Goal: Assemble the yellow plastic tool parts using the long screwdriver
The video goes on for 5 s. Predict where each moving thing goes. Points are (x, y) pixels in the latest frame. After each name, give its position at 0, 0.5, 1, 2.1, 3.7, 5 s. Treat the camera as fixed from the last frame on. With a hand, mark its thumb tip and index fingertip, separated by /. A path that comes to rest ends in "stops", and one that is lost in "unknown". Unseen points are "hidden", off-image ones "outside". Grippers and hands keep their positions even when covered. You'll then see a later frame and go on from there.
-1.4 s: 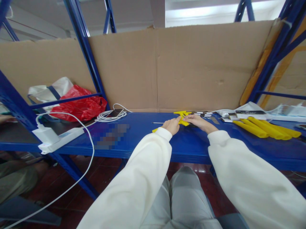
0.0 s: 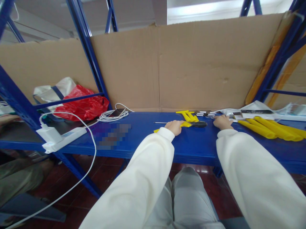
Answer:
yellow plastic tool handle: (168, 127) (169, 128) (169, 128) (174, 120) (173, 129) (166, 131)
yellow plastic tool head: (186, 124) (186, 124) (186, 124) (182, 112) (178, 115) (167, 116)
left hand: (179, 127)/(184, 123) (179, 127)/(184, 123) (180, 127)/(184, 123) (180, 116)/(184, 111) (181, 122)/(181, 120) (172, 120)/(170, 116)
right hand: (214, 121)/(211, 119) (214, 121)/(213, 121) (213, 121)/(211, 119) (190, 109)/(194, 108) (182, 118)/(186, 114) (193, 128)/(192, 123)

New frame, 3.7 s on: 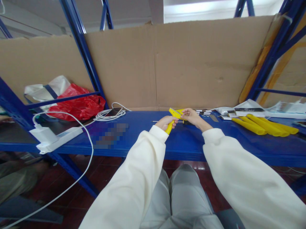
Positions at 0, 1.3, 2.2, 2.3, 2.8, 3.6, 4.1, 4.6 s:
long screwdriver with black and yellow grip: (182, 122) (184, 122) (189, 111) (190, 111) (198, 110) stops
yellow plastic tool handle: (170, 127) (163, 129) stops
yellow plastic tool head: (175, 114) (164, 114) (162, 115) stops
left hand: (178, 120)/(178, 118) (169, 118)/(167, 115) (166, 119)/(166, 115) (166, 119)/(166, 116) (165, 120)/(167, 117) (168, 121)/(165, 118) (169, 120)/(167, 118) (167, 120)/(168, 118)
right hand: (178, 117)/(183, 113) (189, 126)/(189, 121) (195, 101)/(201, 107) (198, 99)/(201, 106) (217, 95)/(213, 99) (223, 95)/(217, 99) (223, 94)/(216, 98) (220, 93)/(214, 99)

